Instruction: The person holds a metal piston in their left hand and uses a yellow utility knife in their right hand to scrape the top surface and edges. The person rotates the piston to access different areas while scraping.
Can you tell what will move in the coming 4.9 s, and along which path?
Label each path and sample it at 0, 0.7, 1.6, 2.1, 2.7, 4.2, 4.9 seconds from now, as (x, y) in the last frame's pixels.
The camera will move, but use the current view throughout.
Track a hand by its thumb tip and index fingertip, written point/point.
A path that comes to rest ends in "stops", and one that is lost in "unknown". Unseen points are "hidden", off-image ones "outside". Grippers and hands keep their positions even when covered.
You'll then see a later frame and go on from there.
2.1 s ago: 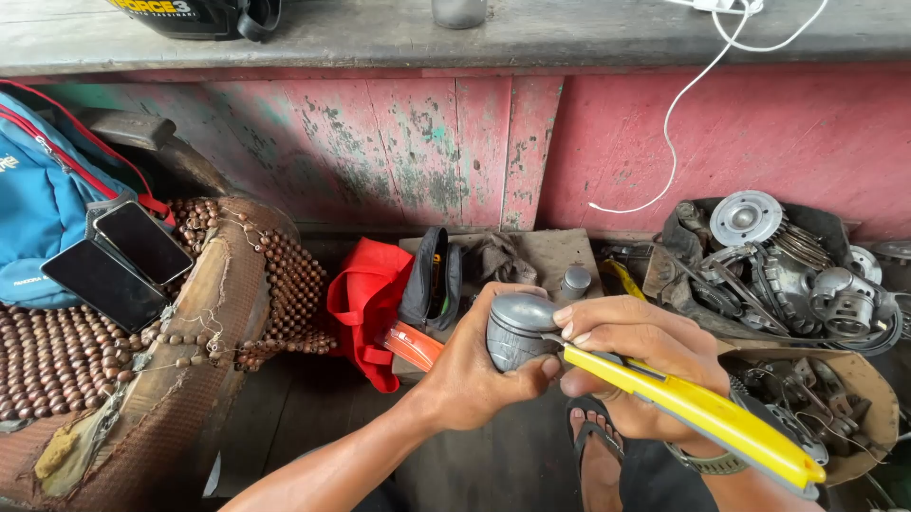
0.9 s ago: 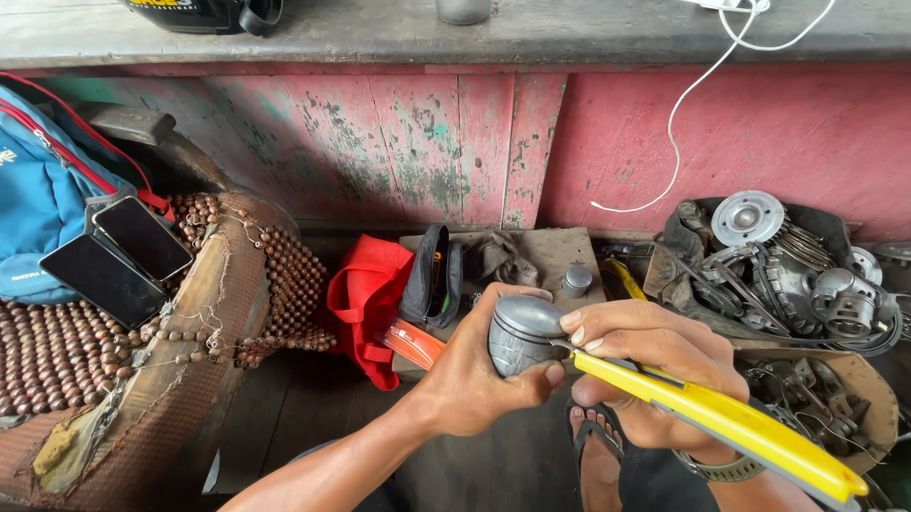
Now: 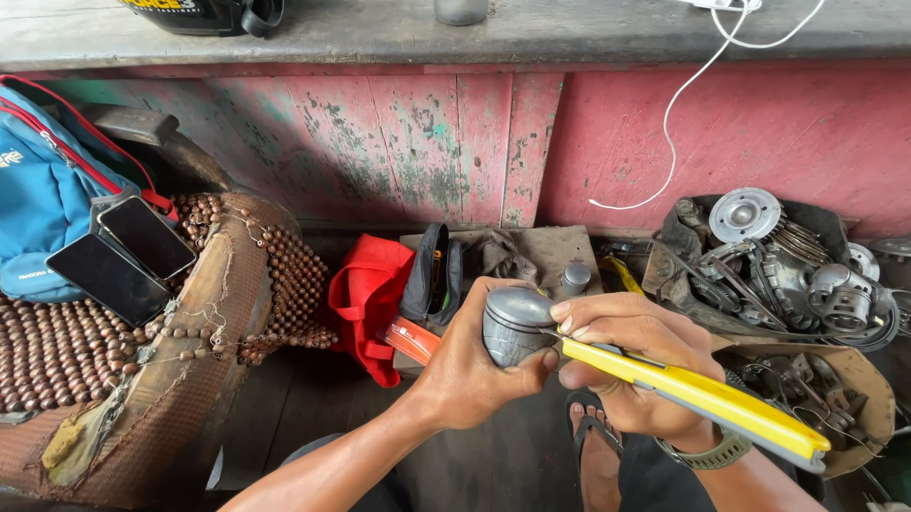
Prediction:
metal piston: (518, 326) (520, 330) (517, 330) (519, 328) (521, 328) (511, 304) (512, 296)
yellow and grey utility knife: (692, 394) (692, 413) (686, 421) (695, 406) (685, 413) (664, 348) (664, 351)
left hand: (553, 362)/(527, 296) (553, 366)/(533, 303) (551, 367)/(534, 303) (553, 365)/(535, 303) (555, 367)/(534, 299) (543, 330)/(521, 274) (538, 323)/(519, 255)
right hand: (560, 366)/(581, 338) (563, 377)/(577, 346) (559, 380)/(576, 346) (567, 379)/(578, 340) (557, 376)/(574, 341) (585, 320)/(600, 298) (579, 328)/(591, 301)

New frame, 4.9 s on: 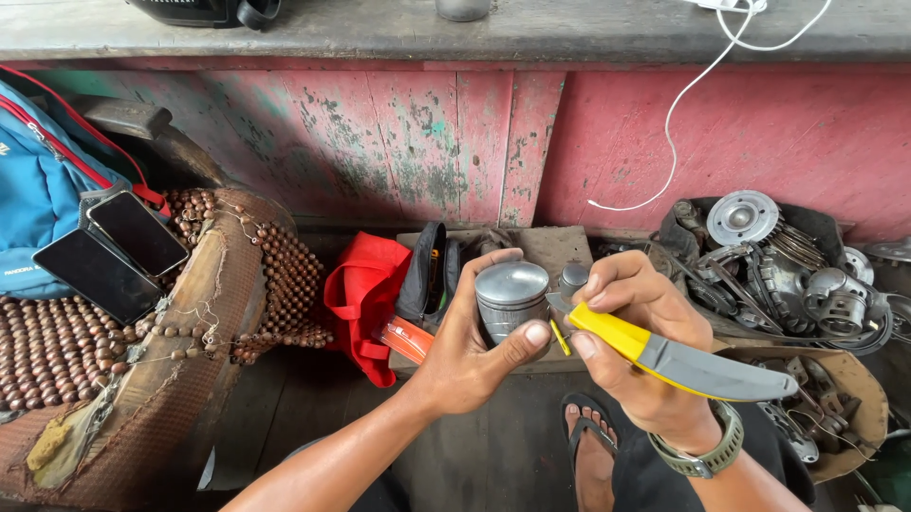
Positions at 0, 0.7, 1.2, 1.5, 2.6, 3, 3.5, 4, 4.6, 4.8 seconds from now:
yellow and grey utility knife: (669, 358) (656, 355) (655, 362) (661, 370) (661, 388) (654, 393) (653, 402) (662, 401) stops
right hand: (582, 334)/(594, 306) (567, 325)/(579, 302) (566, 334)/(587, 321) (570, 335)/(597, 328) (565, 347)/(596, 338) (559, 343)/(595, 340) (557, 345)/(597, 342) (566, 350)/(603, 346) stops

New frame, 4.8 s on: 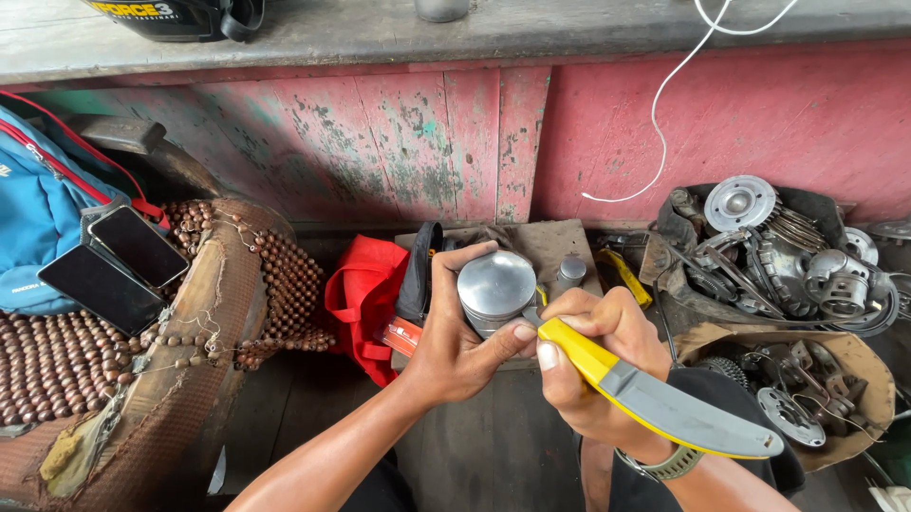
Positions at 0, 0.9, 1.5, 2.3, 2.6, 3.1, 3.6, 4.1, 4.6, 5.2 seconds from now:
metal piston: (497, 293) (505, 299) (506, 300) (511, 307) stops
yellow and grey utility knife: (643, 393) (649, 399) (639, 409) (658, 386) (653, 388) (654, 376) (668, 367) (661, 364) (661, 356) (658, 383)
left hand: (528, 329)/(487, 249) (522, 333)/(513, 258) (524, 335)/(519, 263) (544, 355)/(525, 268) (538, 346)/(525, 267) (535, 347)/(518, 269) (544, 348)/(521, 271) (541, 346)/(518, 272) (538, 341)/(519, 274) (538, 339)/(509, 270)

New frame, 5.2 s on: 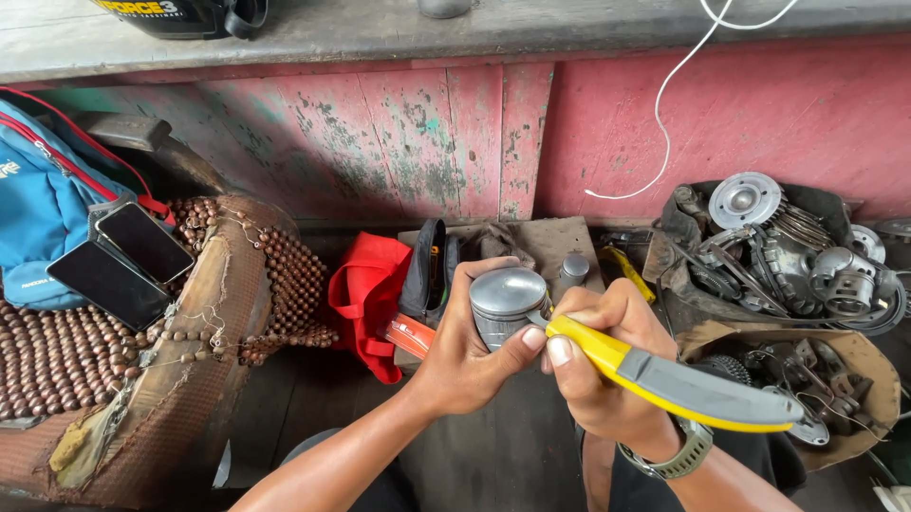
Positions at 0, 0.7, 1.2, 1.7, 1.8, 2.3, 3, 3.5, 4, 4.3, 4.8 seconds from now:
yellow and grey utility knife: (659, 380) (645, 394) (661, 393) (649, 397) (643, 396) (645, 398) (674, 416) (677, 403) (655, 390) (650, 393) (654, 380)
left hand: (540, 335)/(512, 267) (531, 322)/(498, 258) (528, 340)/(496, 255) (529, 331)/(494, 256) (529, 323)/(491, 256) (525, 330)/(493, 257) (525, 361)/(514, 272) (535, 356)/(519, 283) (535, 354)/(504, 264) (531, 338)/(501, 261) (540, 344)/(510, 266)
right hand: (559, 335)/(590, 336) (549, 339)/(589, 333) (562, 347)/(593, 338) (549, 344)/(586, 338) (548, 342)/(582, 335) (546, 343)/(580, 338) (577, 376)/(597, 357) (574, 370)/(594, 349) (558, 350)/(581, 341) (553, 348)/(581, 344) (556, 336)/(585, 335)

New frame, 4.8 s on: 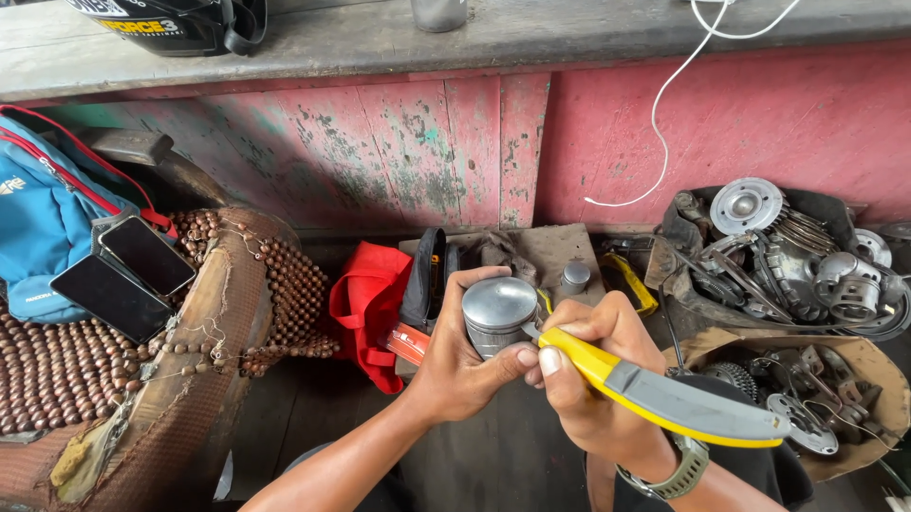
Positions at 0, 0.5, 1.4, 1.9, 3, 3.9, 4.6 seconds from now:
yellow and grey utility knife: (649, 393) (657, 367) (702, 358) (657, 365) (652, 351) (649, 345) (656, 338)
left hand: (535, 356)/(505, 276) (533, 353)/(505, 280) (546, 382)/(510, 290) (527, 351)/(515, 287) (524, 351)/(511, 282) (531, 361)/(524, 296) (531, 360)/(521, 294)
right hand: (550, 348)/(579, 346) (559, 341)/(584, 336) (612, 325)/(626, 319) (566, 342)/(582, 329) (566, 328)/(583, 327) (556, 337)/(579, 337) (566, 331)/(588, 333)

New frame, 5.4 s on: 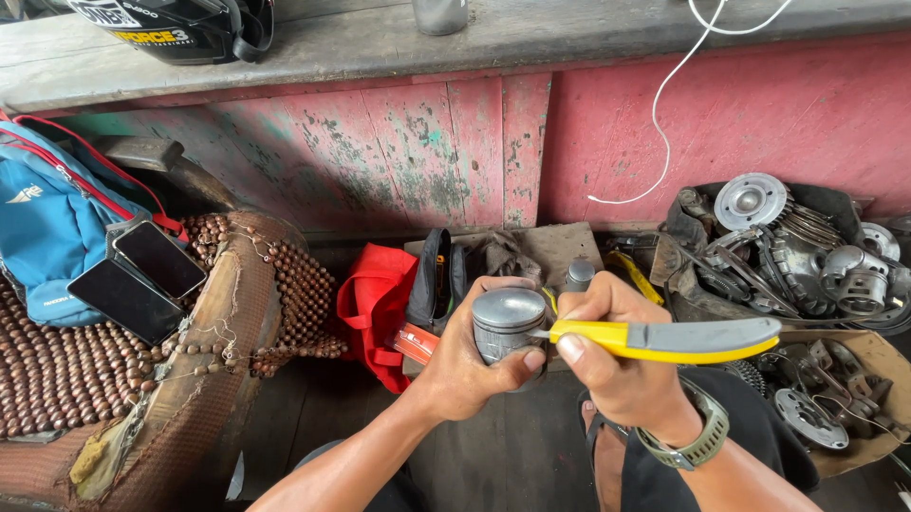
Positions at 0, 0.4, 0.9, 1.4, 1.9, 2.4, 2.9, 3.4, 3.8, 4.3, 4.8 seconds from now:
yellow and grey utility knife: (655, 340) (666, 341) (665, 342) (657, 355) (658, 350) (664, 347) (661, 344) (662, 355) (668, 352) (667, 350) (671, 356)

